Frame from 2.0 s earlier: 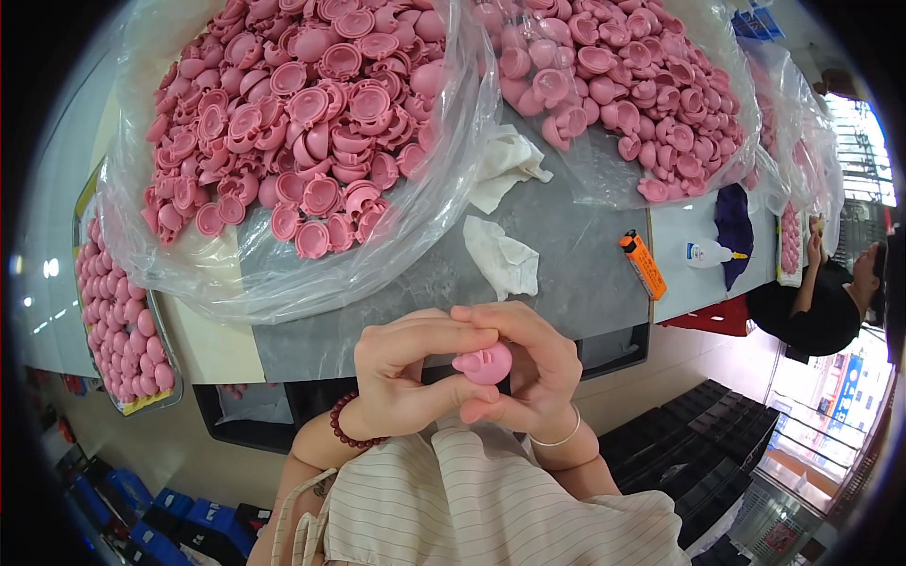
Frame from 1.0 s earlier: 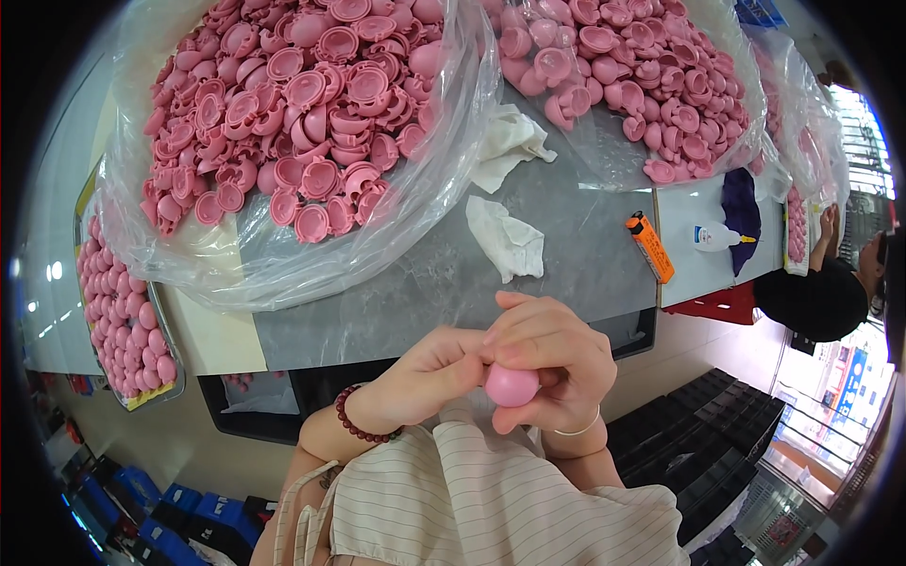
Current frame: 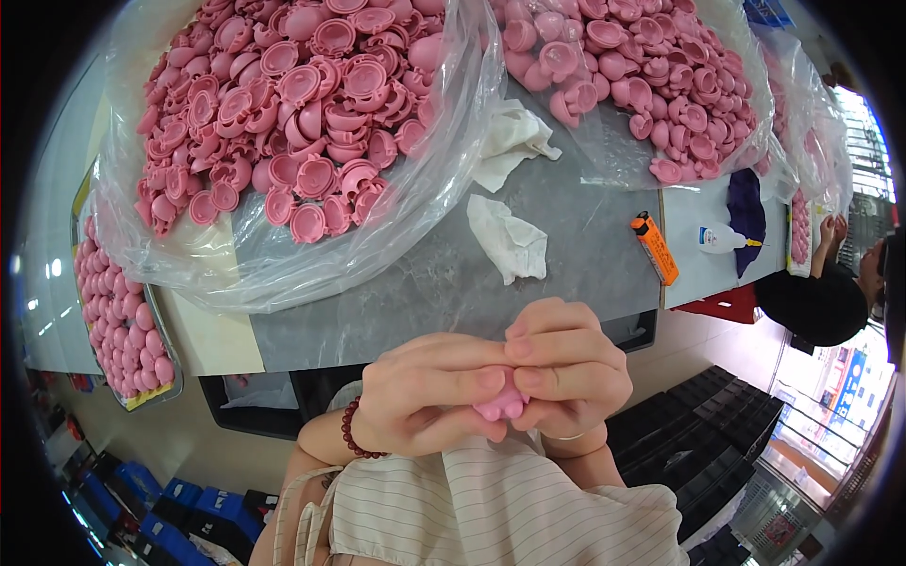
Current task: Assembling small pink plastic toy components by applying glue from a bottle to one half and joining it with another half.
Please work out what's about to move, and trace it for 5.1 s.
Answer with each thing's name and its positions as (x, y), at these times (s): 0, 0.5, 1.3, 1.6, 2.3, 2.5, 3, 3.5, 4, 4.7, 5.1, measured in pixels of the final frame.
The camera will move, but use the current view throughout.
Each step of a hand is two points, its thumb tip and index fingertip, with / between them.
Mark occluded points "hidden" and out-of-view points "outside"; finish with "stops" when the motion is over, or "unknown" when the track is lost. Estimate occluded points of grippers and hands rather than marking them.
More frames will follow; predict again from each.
assembled pink plastic toy: (501, 399) (148, 341) hidden hidden hidden hidden hidden hidden hidden hidden hidden
pink toy half with round rim: hidden hidden hidden (184, 242) (458, 486) (458, 485) (458, 483) (457, 480) (469, 428) (484, 352) (493, 338)
white glue bottle with yellow nozzle: (722, 239) (722, 239) (722, 239) (722, 239) (606, 276) (593, 273) (582, 271) (575, 268) (561, 265) (656, 369) (610, 405)
left hand: (505, 430)/(498, 376) (151, 311)/(140, 292) (236, 234)/(218, 201) (195, 244)/(187, 228) (426, 502)/(432, 479) outside (404, 520)/(415, 510) (432, 518)/(438, 490) (444, 529)/(428, 550) (487, 420)/(471, 316) (485, 377)/(471, 305)
right hand: (505, 435)/(519, 379) (633, 339)/(595, 297) (595, 371)/(568, 339) (727, 305)/(734, 293) (587, 293)/(586, 254) (576, 283)/(576, 250) (566, 283)/(565, 246) (556, 283)/(560, 247) (535, 286)/(543, 252) (656, 401)/(662, 327) (607, 474)/(587, 367)

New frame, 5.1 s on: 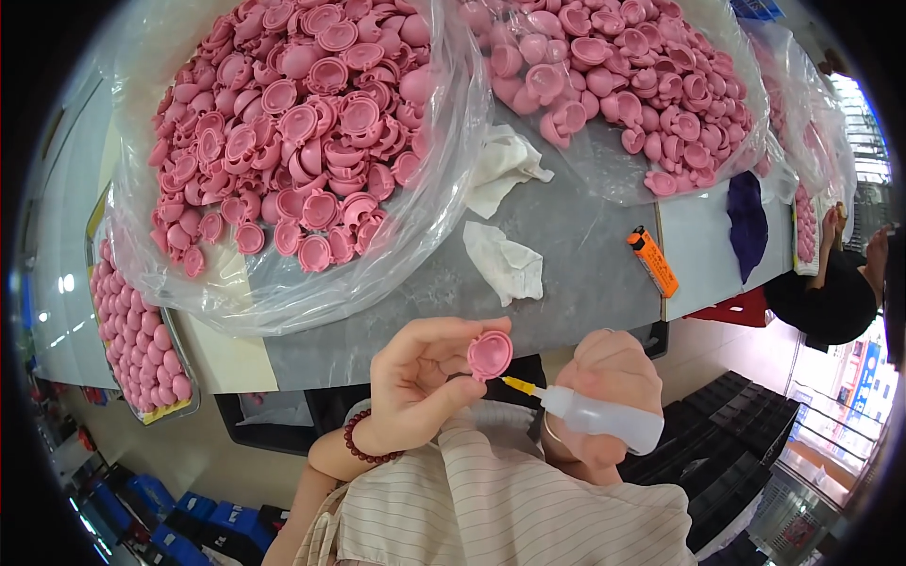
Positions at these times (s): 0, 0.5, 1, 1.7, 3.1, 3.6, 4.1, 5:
pink toy half with round rim: (490, 354) (495, 352) (499, 354) (477, 348) (451, 329) (456, 327) (497, 356) (508, 373)
domed pink toy half: (660, 183) (660, 183) (660, 183) (660, 183) (637, 219) (561, 251) (519, 357) (512, 367)
white glue bottle with yellow nozzle: (599, 416) (598, 406) (598, 405) (596, 391) (718, 229) stops
left hand: (483, 390)/(469, 322) (486, 386)/(475, 322) (490, 388)/(480, 327) (469, 381)/(460, 332) (431, 359)/(430, 287) (439, 355)/(436, 289) (495, 393)/(481, 324) (517, 405)/(517, 340)
right hand: (597, 483)/(578, 380) (608, 460)/(573, 368) (604, 455)/(576, 359) (596, 421)/(582, 343) (657, 216)/(660, 201) (579, 248)/(571, 223) (520, 375)/(523, 326) (510, 423)/(537, 301)

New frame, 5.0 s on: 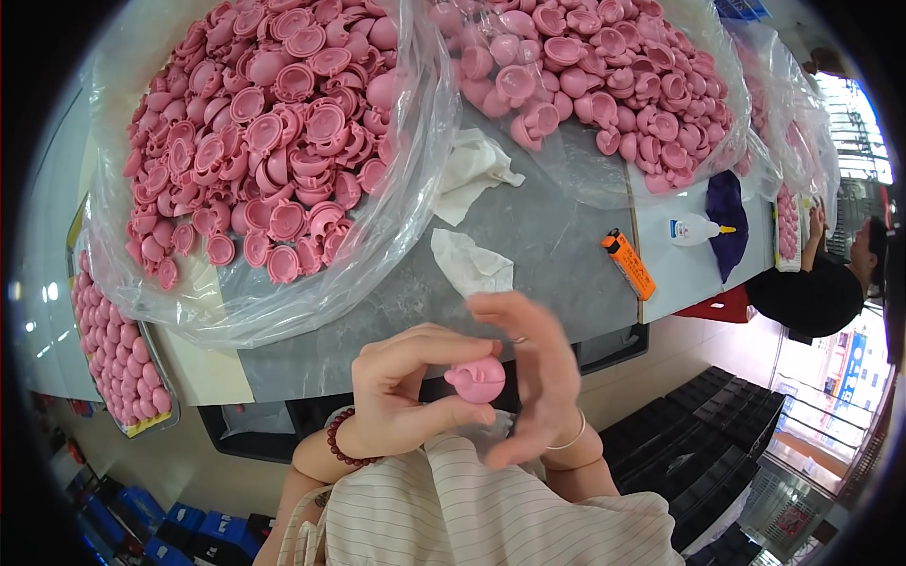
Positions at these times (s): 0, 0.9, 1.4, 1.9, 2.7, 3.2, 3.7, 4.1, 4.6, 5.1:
pink toy half with round rim: (476, 383) (462, 409) (482, 411) (436, 385) (457, 385) (128, 347) hidden hidden hidden hidden
domed pink toy half: (480, 376) (461, 403) (478, 408) (427, 386) (444, 388) (128, 343) hidden hidden hidden hidden
pink toy half with round rim: (167, 273) (167, 273) (167, 273) (167, 273) (167, 273) (167, 273) (167, 273) (159, 283) (444, 375) (455, 374)
white glue bottle with yellow nozzle: (692, 229) (692, 229) (692, 229) (692, 229) (692, 229) (692, 229) (719, 262) (644, 331) (504, 365) (565, 446)
crumpled white tissue: (471, 265) (471, 265) (471, 265) (469, 276) (559, 288) (477, 247) stops
left hand: (487, 415)/(484, 350) (445, 448)/(487, 382) (447, 397)/(501, 390) (440, 430)/(440, 351) (473, 427)/(452, 362) (135, 339)/(124, 322) (125, 316)/(93, 305) (165, 293)/(153, 298) (440, 394)/(441, 349) (451, 419)/(438, 340)
right hand: (479, 434)/(502, 310) (486, 459)/(498, 340) (451, 435)/(469, 386) (503, 313)/(494, 293) (583, 345)/(611, 320) (707, 256)/(733, 251) (727, 262)/(721, 245) (667, 351)/(646, 297) (542, 392)/(499, 331) (543, 511)/(552, 404)

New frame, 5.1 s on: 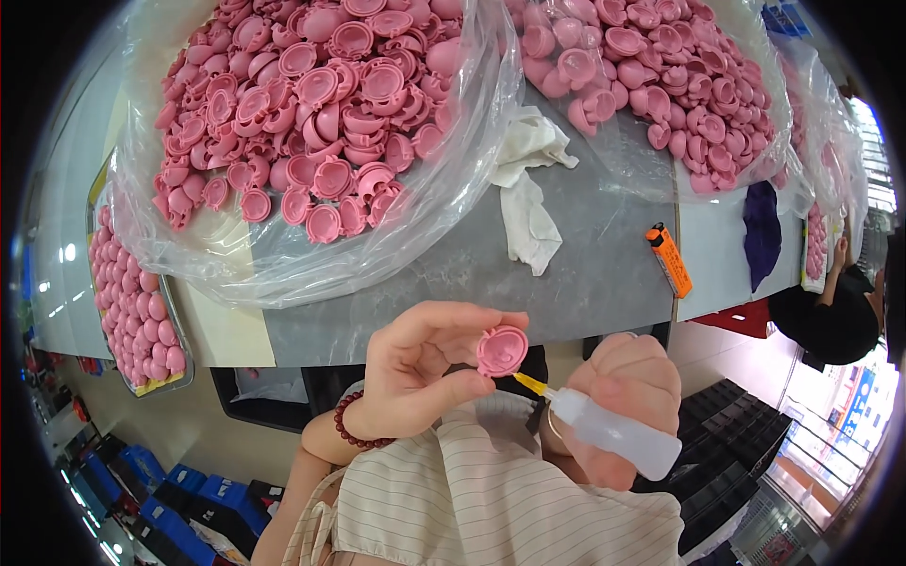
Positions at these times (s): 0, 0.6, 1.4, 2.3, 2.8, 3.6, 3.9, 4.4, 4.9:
pink toy half with round rim: (501, 351) (506, 356) (501, 363) (496, 365) (486, 357) (460, 358) (464, 356) (476, 360) (492, 361)
domed pink toy half: hidden hidden hidden hidden hidden (590, 246) (593, 258) (596, 255) (512, 359)
white glue bottle with yellow nozzle: (613, 432) (608, 416) (625, 413) (618, 412) (735, 241) stops
left hand: (493, 397)/(486, 314) (497, 404)/(493, 323) (493, 411)/(489, 332) (483, 403)/(482, 323) (476, 394)/(465, 319) (443, 398)/(438, 316) (453, 396)/(444, 312) (465, 406)/(464, 327) (485, 383)/(486, 331)
right hand: (577, 499)/(602, 388) (596, 483)/(593, 359) (624, 491)/(613, 359) (624, 485)/(616, 365) (731, 246)/(754, 242) (594, 262)/(594, 232) (598, 271)/(620, 237) (598, 269)/(611, 234) (496, 396)/(522, 345)

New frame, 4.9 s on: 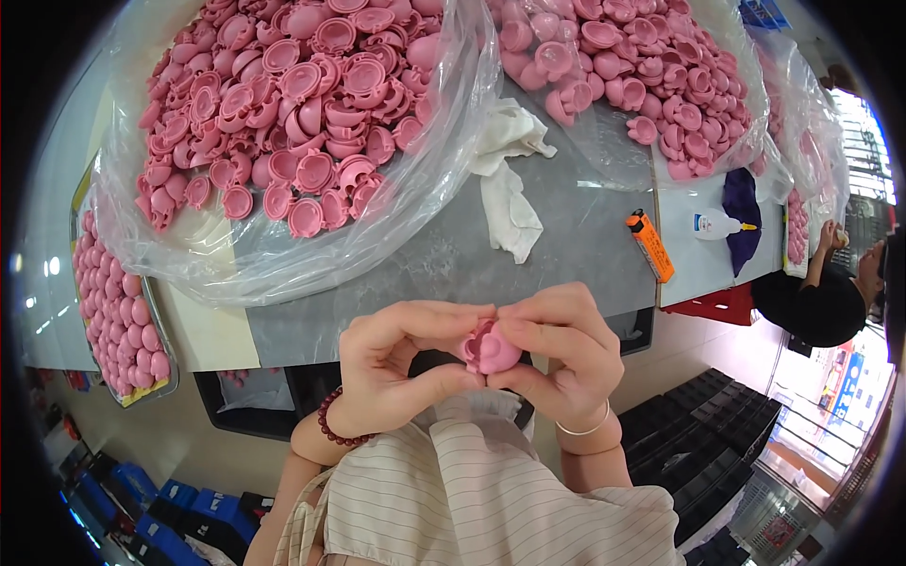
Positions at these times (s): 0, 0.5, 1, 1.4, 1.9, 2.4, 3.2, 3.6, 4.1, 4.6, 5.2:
pink toy half with round rim: (477, 350) (476, 345) (475, 352) (468, 369) (486, 381) (110, 312) hidden hidden hidden hidden hidden
domed pink toy half: (497, 347) (479, 338) (476, 346) (468, 365) (486, 378) (109, 310) hidden hidden hidden hidden hidden
pink toy half with round rim: (236, 202) (236, 202) (236, 202) (236, 202) (236, 202) (236, 202) (260, 213) (237, 254) hidden hidden hidden
white glue bottle with yellow nozzle: (716, 225) (716, 225) (716, 225) (716, 225) (716, 225) (716, 225) (716, 225) (716, 225) (538, 331) (600, 384) (554, 307)
orange lighter: (650, 245) (650, 245) (650, 245) (650, 245) (650, 245) (650, 245) (650, 245) (650, 245) (650, 245) (721, 300) (582, 325)
left hand: (472, 373)/(470, 319) (488, 409)/(477, 320) (475, 376)/(466, 326) (440, 393)/(481, 325) (447, 360)/(509, 351) (113, 316)/(93, 304) (273, 226)/(257, 192) (244, 242)/(239, 248) (539, 372)/(545, 351) (594, 405)/(585, 393) (553, 319)/(541, 310)
right hand: (483, 385)/(507, 331) (470, 381)/(482, 351) (454, 412)/(470, 296) (474, 430)/(486, 316) (484, 425)/(478, 354) (668, 317)/(650, 276) (606, 354)/(594, 327) (712, 244)/(733, 232) (555, 361)/(559, 310) (718, 298)/(717, 288) (599, 321)/(574, 325)

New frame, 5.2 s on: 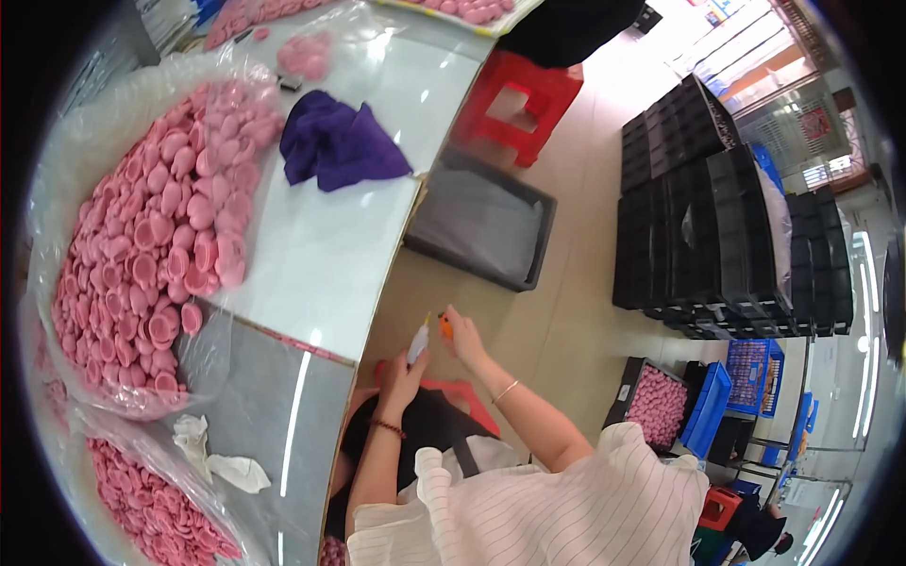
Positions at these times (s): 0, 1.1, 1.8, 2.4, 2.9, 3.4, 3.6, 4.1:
orange lighter: (446, 327) (432, 327) (439, 324) (439, 324) (456, 314) (499, 299) (557, 278) (524, 275)
right hand: (451, 306)/(443, 333) (440, 317)/(438, 330) (443, 310)/(442, 328) (444, 310)/(446, 330) (460, 297)/(456, 320) (489, 284)/(490, 298) (536, 254)/(539, 244) (523, 277)/(528, 263)

